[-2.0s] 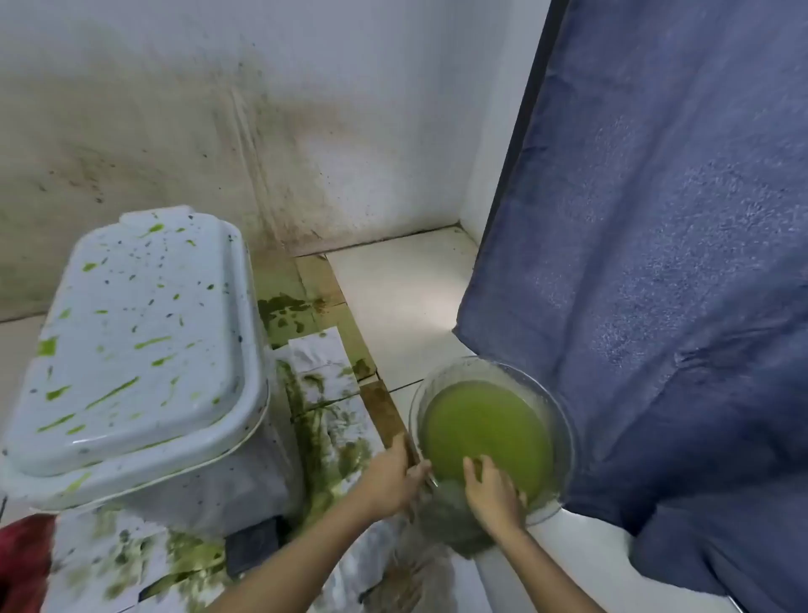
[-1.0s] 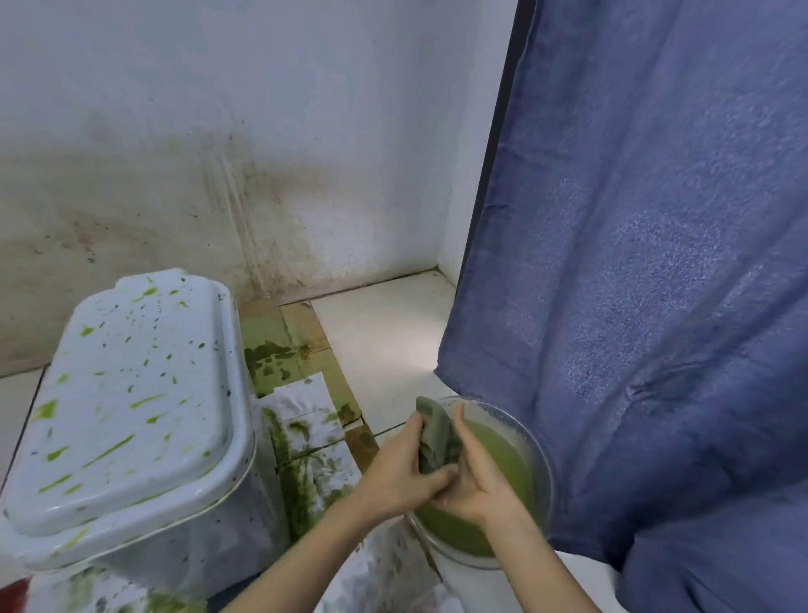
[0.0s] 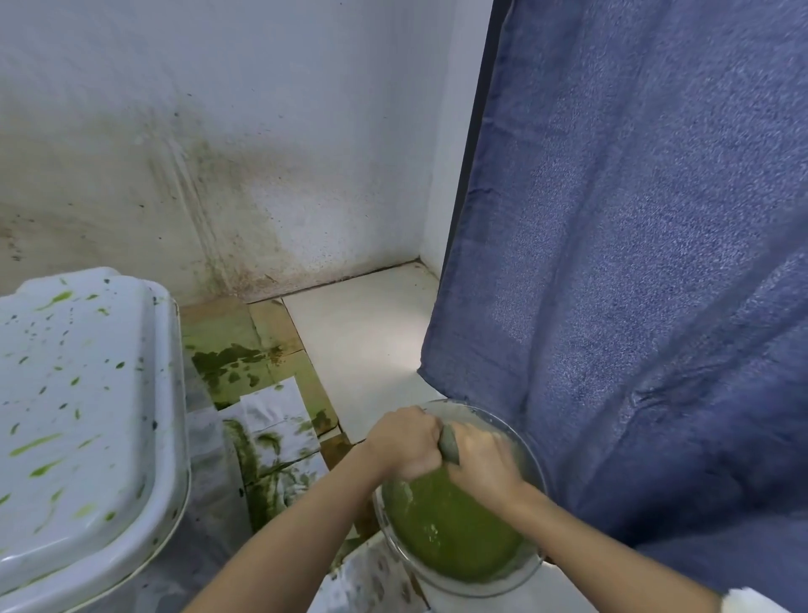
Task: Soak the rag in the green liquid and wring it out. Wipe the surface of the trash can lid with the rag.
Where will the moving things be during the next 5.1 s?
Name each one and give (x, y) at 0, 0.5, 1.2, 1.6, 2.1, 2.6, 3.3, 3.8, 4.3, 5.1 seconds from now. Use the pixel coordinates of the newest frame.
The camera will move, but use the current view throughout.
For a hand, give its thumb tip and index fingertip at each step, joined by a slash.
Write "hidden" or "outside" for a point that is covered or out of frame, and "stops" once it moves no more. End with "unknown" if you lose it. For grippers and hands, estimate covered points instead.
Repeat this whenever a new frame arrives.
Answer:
green rag: (447, 444) (454, 439) (454, 442) (450, 428) (420, 394) (151, 316) outside outside outside (74, 309)
left hand: (422, 444)/(423, 445) (405, 472)/(439, 406) (442, 460)/(433, 460) (431, 456)/(439, 416) (405, 386)/(402, 324) (80, 242)/(85, 231) unknown
right hand: (460, 459)/(453, 448) (437, 481)/(444, 464) (465, 469)/(452, 439) (470, 461)/(457, 433) (385, 441)/(404, 379) (157, 267)/(205, 229) unknown

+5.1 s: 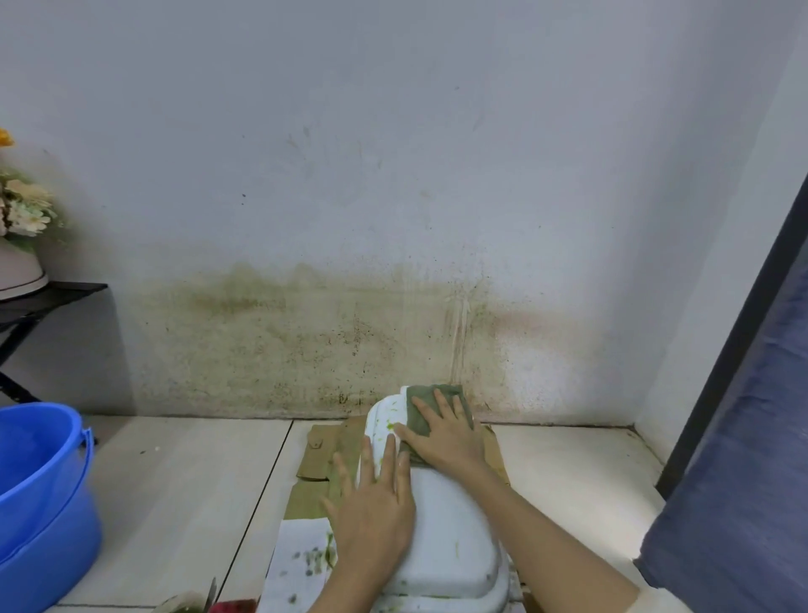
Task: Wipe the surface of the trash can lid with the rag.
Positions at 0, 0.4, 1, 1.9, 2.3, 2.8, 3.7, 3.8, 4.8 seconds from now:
green rag: (437, 417) (458, 473) (468, 426) (435, 417) (441, 465) (381, 468) (378, 470) (375, 490) (381, 565)
left hand: (400, 455)/(386, 426) (403, 459)/(388, 435) (402, 456)/(393, 434) (385, 453)/(369, 429) (373, 456)/(358, 438) (340, 453)/(314, 444) (382, 452)/(378, 425) (379, 472)/(373, 440) (392, 555)/(366, 499)
right hand: (397, 423)/(415, 394) (448, 471)/(446, 430) (468, 414)/(468, 384) (413, 406)/(423, 383) (419, 451)/(417, 417) (379, 427)/(362, 417) (441, 437)/(445, 411) (441, 441)/(450, 416) (450, 486)/(493, 458)

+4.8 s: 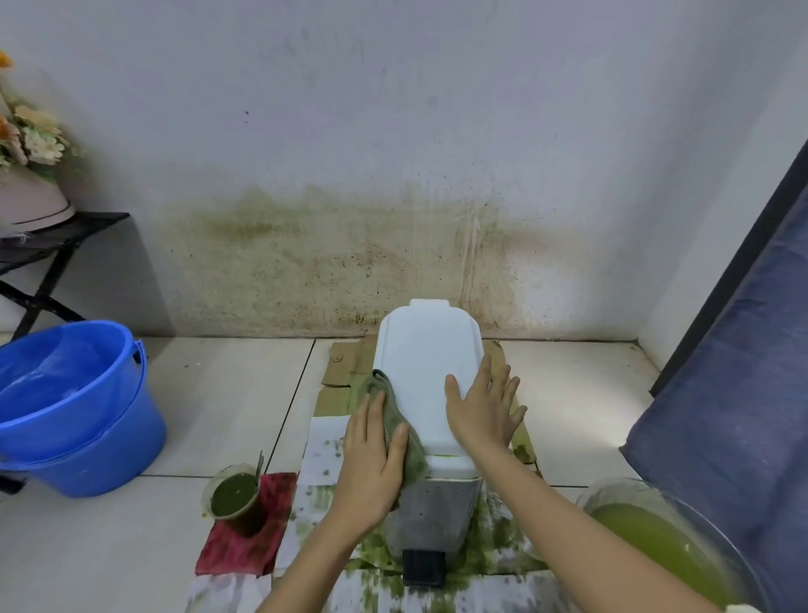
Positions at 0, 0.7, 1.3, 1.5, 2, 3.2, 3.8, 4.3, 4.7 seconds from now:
green rag: (394, 430) (385, 452) (395, 442) (389, 447) (426, 370) (464, 317) (442, 326) (459, 393) (466, 407)
white and grey pedal trash can: (429, 430) (429, 430) (429, 430) (429, 430) (463, 428) (497, 419) (485, 416) (488, 426) (491, 425)
left hand: (402, 421)/(380, 384) (389, 512)/(397, 456) (399, 491)/(423, 441) (398, 439)/(384, 398) (434, 356)/(424, 330) (466, 295)/(478, 295) (449, 301)/(471, 299) (447, 415)/(478, 391) (443, 443)/(480, 421)
right hand: (454, 375)/(493, 353) (453, 375)/(490, 354) (455, 375)/(492, 356) (453, 377)/(484, 354) (484, 373)/(493, 352) (510, 359)/(521, 341) (496, 360)/(509, 341) (510, 365)/(527, 347) (510, 364)/(527, 347)

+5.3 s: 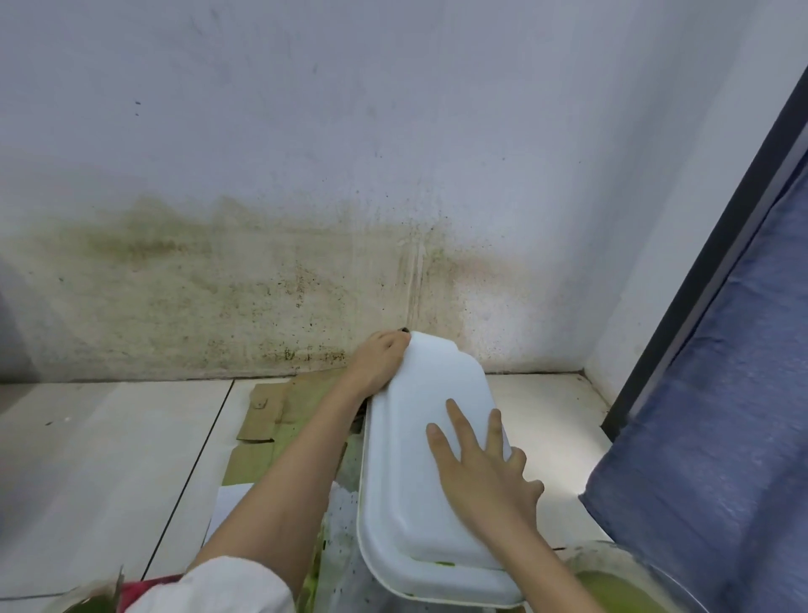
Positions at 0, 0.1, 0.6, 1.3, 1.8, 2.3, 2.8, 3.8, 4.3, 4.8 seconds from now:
green rag: (374, 379) (369, 388) (358, 456) (256, 526) outside outside outside (353, 569) (350, 576) outside
white and grey pedal trash can: (423, 487) (422, 491) (422, 502) (350, 530) (357, 546) stops
left hand: (406, 336)/(407, 334) (402, 348)/(398, 331) (390, 411)/(405, 375) (253, 536)/(267, 494) outside/(347, 603) outside outside/(337, 593) (283, 447)/(344, 506) (301, 473)/(322, 448) (348, 517)/(347, 451)
right hand: (437, 427)/(454, 395) (435, 427)/(453, 395) (440, 430)/(459, 397) (349, 461)/(369, 417) (374, 470)/(394, 431) (375, 475)/(392, 433) (406, 445)/(401, 425) (414, 451)/(428, 401) (302, 534)/(350, 452) (447, 573)/(445, 534)

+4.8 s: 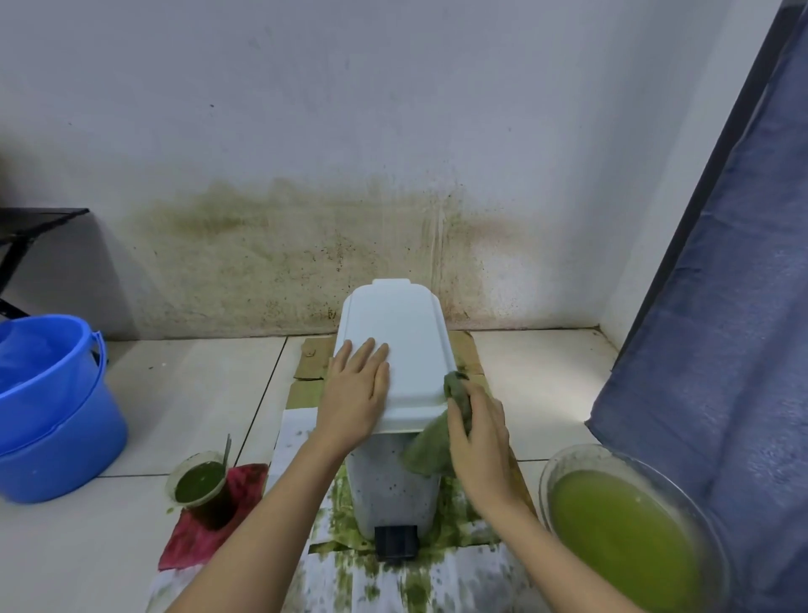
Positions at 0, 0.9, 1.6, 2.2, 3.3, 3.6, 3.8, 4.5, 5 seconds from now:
green rag: (444, 427) (456, 347) (451, 436) (450, 357) (387, 321) (370, 308) (368, 310) (358, 378) (382, 374)
white and grey pedal trash can: (394, 407) (394, 407) (394, 407) (394, 407) (343, 372) (334, 363) (332, 367) (332, 399) (343, 399)
left hand: (385, 363)/(383, 340) (413, 331)/(407, 319) (427, 339)/(432, 320) (425, 346)/(425, 319) (374, 335)/(368, 301) (347, 334)/(343, 301) (345, 334)/(339, 302) (338, 328)/(336, 306) (357, 330)/(352, 305)
right hand: (451, 400)/(451, 382) (450, 334)/(441, 335) (458, 414)/(440, 396) (445, 346)/(435, 340) (385, 313)/(371, 313) (365, 283)/(361, 302) (361, 271)/(351, 283) (345, 382)/(339, 359) (374, 369)/(379, 341)

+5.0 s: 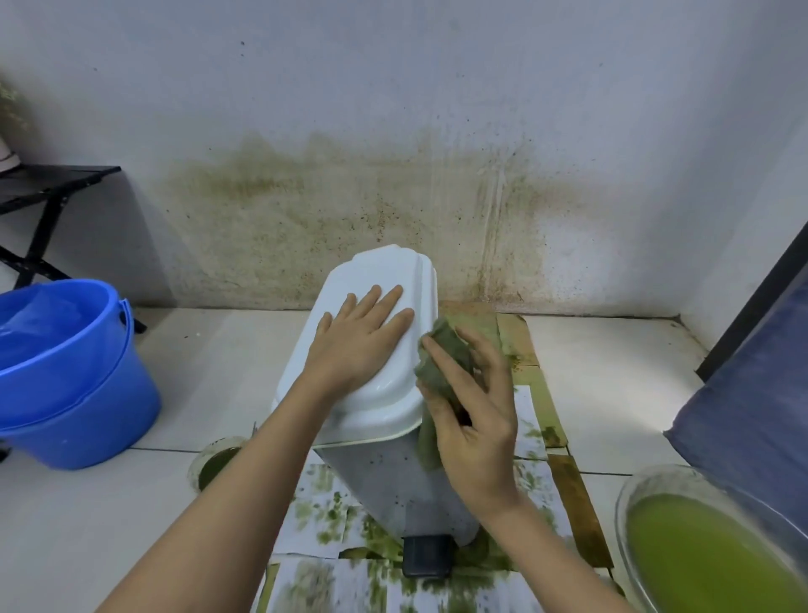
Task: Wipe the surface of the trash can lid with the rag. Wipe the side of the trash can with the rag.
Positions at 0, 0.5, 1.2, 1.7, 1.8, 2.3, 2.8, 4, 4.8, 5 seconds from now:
green rag: (442, 379) (393, 328) (388, 373) (426, 435) (392, 393) (428, 390) (436, 429) (394, 461) (424, 489) (394, 427)
white and grey pedal trash can: (385, 398) (369, 387) (374, 379) (385, 368) (389, 364) (382, 365) (387, 378) (395, 391) stops
left hand: (405, 315)/(399, 282) (386, 315)/(379, 277) (373, 332)/(373, 288) (382, 321)/(374, 284) (382, 323)/(381, 286) (379, 323)/(382, 284) (385, 323)/(385, 284) (391, 321)/(384, 286) stops
right hand: (432, 372)/(438, 334) (406, 335)/(386, 313) (372, 313)/(376, 289) (432, 397)/(444, 386) (396, 339)/(404, 324) (439, 349)/(441, 355) (436, 391)/(446, 377) (413, 409)/(425, 386) (465, 463)/(464, 459) (392, 371)/(397, 348)

